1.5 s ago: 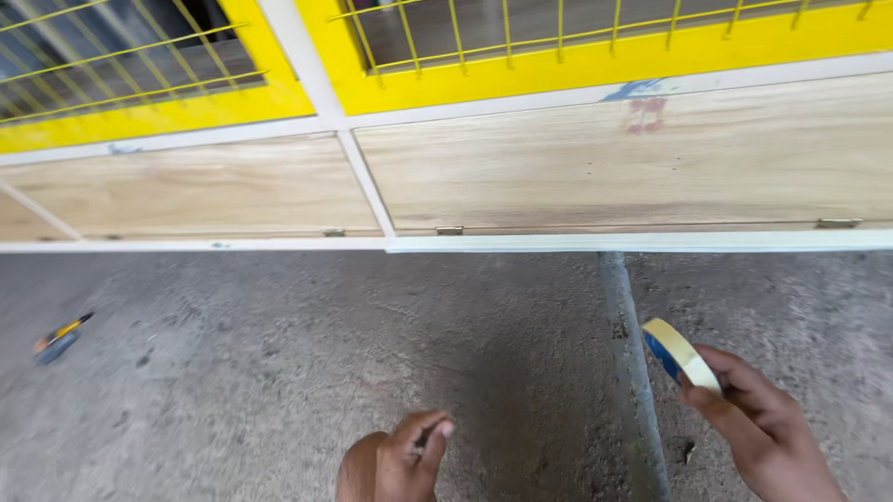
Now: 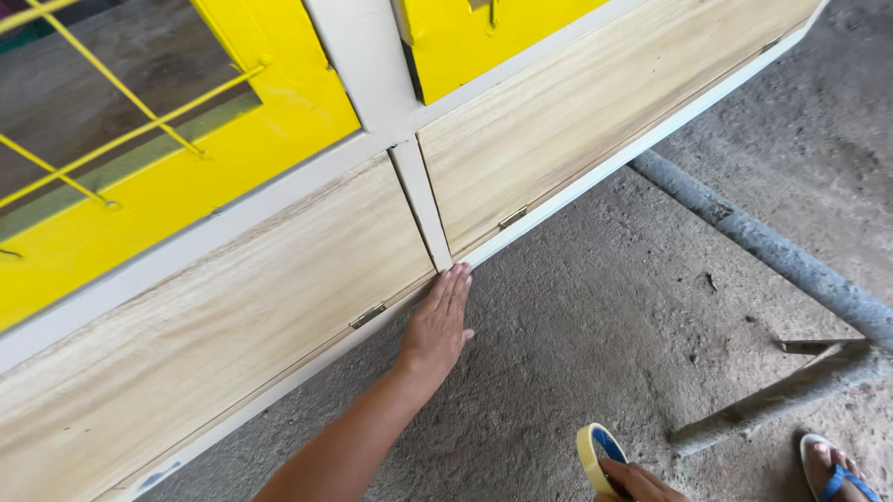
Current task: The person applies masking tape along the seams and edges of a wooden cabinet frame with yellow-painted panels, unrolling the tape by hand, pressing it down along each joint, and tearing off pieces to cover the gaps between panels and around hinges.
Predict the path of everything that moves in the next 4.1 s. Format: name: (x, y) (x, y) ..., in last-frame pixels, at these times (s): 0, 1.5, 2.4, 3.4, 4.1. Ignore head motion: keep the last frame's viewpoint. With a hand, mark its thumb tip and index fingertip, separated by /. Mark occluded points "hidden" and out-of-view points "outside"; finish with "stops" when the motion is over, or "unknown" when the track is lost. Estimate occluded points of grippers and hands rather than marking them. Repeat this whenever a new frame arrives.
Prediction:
roll of masking tape with blue core: (601, 457) (504, 333) (462, 255) (451, 240) (444, 246)
left hand: (474, 337)/(467, 282) (477, 353)/(471, 349) (404, 206)/(395, 221) (386, 124)/(369, 130) (376, 128)/(363, 134)
right hand: (598, 480)/(600, 449) (514, 378)/(490, 343) (454, 289)/(457, 227) (434, 276)/(428, 208) (426, 281)/(413, 207)

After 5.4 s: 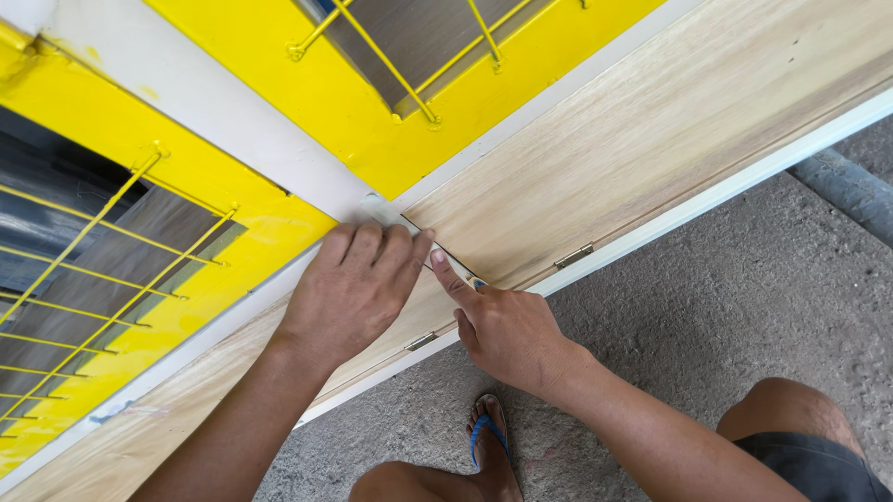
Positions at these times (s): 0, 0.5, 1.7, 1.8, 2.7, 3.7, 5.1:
roll of masking tape with blue core: (479, 286) (478, 286) (480, 283) (480, 283) (515, 311) stops
left hand: (394, 276)/(416, 227) (377, 253)/(393, 218) (363, 239)/(368, 192) (362, 247)/(362, 198) (385, 293)/(423, 255) (388, 296)/(419, 255) (451, 295)/(450, 278)
right hand: (465, 316)/(442, 246) (466, 317)/(444, 245) (470, 313)/(443, 245) (470, 314)/(443, 246) (495, 350)/(478, 296) (497, 346)/(468, 281) (496, 340)/(473, 284)

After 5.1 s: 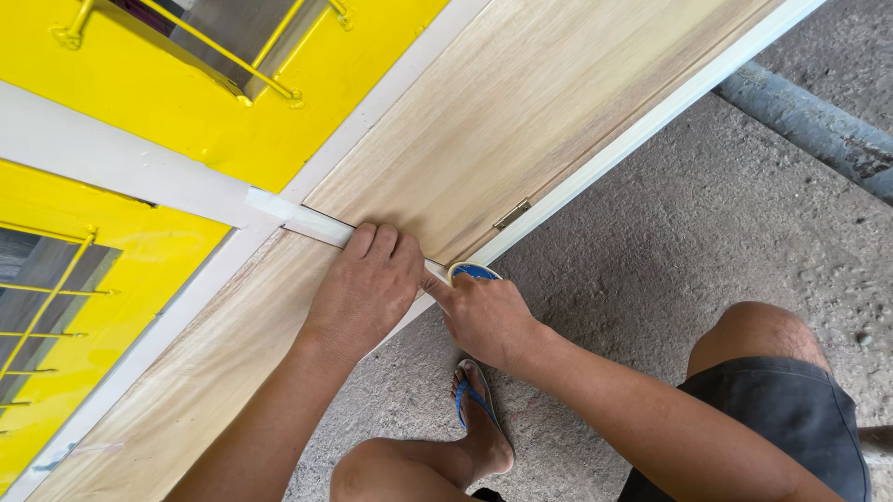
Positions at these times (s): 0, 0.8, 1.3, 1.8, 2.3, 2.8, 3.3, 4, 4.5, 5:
roll of masking tape with blue core: (473, 276) (494, 294) (483, 291) (483, 290) (484, 291) (486, 295) (476, 295) (482, 295) (487, 301) (479, 302)
left hand: (393, 275)/(390, 257) (383, 278)/(390, 255) (390, 279)/(394, 259) (398, 281)/(407, 259) (405, 285)/(413, 259) (412, 288)/(423, 264) (413, 290)/(423, 264) (414, 292)/(429, 265) stops
right hand: (452, 311)/(419, 259) (474, 330)/(451, 289) (465, 319)/(438, 278) (464, 318)/(436, 277) (465, 316)/(437, 276) (464, 322)/(440, 282) (460, 320)/(436, 278) (460, 322)/(443, 281) (464, 334)/(439, 285) (467, 311)/(473, 278)

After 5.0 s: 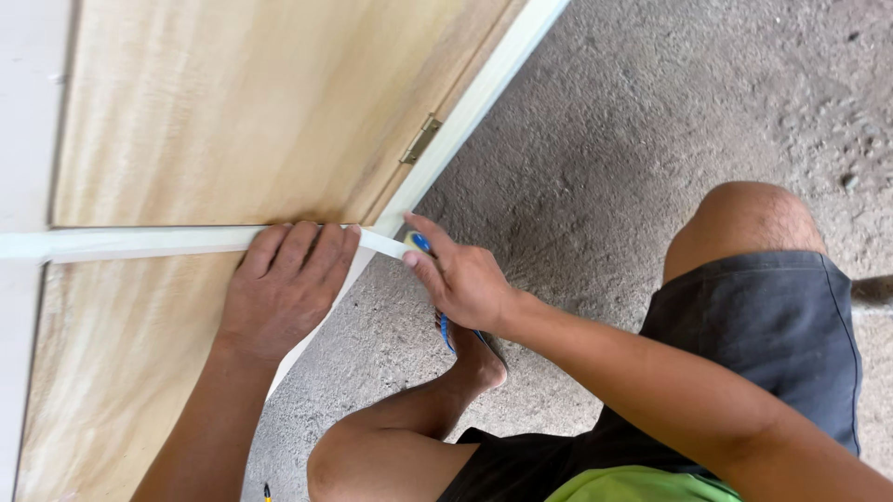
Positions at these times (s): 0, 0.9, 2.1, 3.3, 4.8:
roll of masking tape with blue core: (421, 247) (433, 256) (409, 237) (448, 255) (414, 223)
left hand: (335, 265)/(346, 224) (343, 255)/(346, 222) (380, 226)/(370, 216) (414, 251)/(417, 229) (351, 243)/(367, 252)
right hand: (409, 262)/(409, 219) (423, 235)/(426, 263) (391, 214)/(402, 241) (423, 274)/(438, 258) (367, 229)/(393, 226)

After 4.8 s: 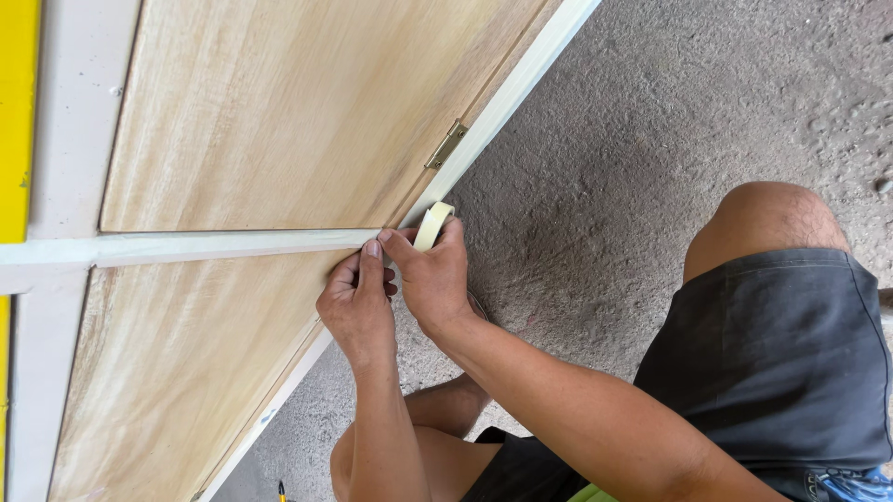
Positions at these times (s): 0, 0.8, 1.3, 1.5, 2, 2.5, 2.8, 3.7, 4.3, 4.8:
roll of masking tape with blue core: (434, 227) (423, 233) (451, 232) (489, 251) (532, 254) (541, 246) (543, 242) (524, 262) (500, 268) (476, 263)
left hand: (372, 247)/(387, 255) (362, 278)/(360, 247) (360, 266)/(361, 235) (358, 255)/(358, 240) (333, 255)/(328, 243) (412, 294)/(391, 242) (407, 291)/(392, 241) (476, 289)/(463, 269) (481, 282)/(481, 269) (457, 268)/(460, 261)
right hand: (388, 233)/(413, 230) (396, 263)/(389, 232) (423, 260)/(422, 235) (465, 278)/(469, 262) (506, 276)/(512, 263) (518, 266)/(522, 255) (521, 261)/(525, 248) (538, 270)/(528, 250) (513, 299)/(501, 264) (475, 292)/(474, 266)

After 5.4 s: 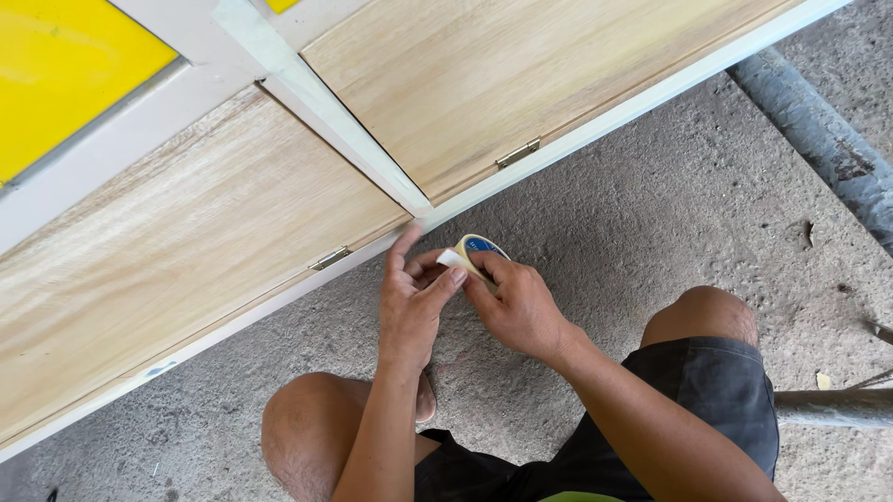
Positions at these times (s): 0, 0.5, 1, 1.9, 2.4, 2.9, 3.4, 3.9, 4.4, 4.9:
roll of masking tape with blue core: (481, 261) (486, 288) (500, 258) (458, 228) (457, 229) (458, 227) (466, 237) (465, 235) (506, 279) (534, 318)
left hand: (455, 267)/(431, 236) (449, 263)/(450, 262) (421, 271)/(437, 267) (409, 218)/(406, 212) (408, 215)/(401, 213) (408, 214)/(399, 212) (406, 213)/(382, 219) (387, 225)/(372, 229) (425, 219)/(406, 257) (415, 205)/(413, 251)
right hand: (465, 276)/(467, 266) (457, 319)/(482, 330) (455, 283)/(477, 269) (415, 226)/(436, 229) (416, 219)/(433, 229) (416, 217)/(435, 224) (430, 224)/(443, 239) (426, 224)/(440, 238) (482, 277)/(486, 295) (507, 314)/(518, 332)

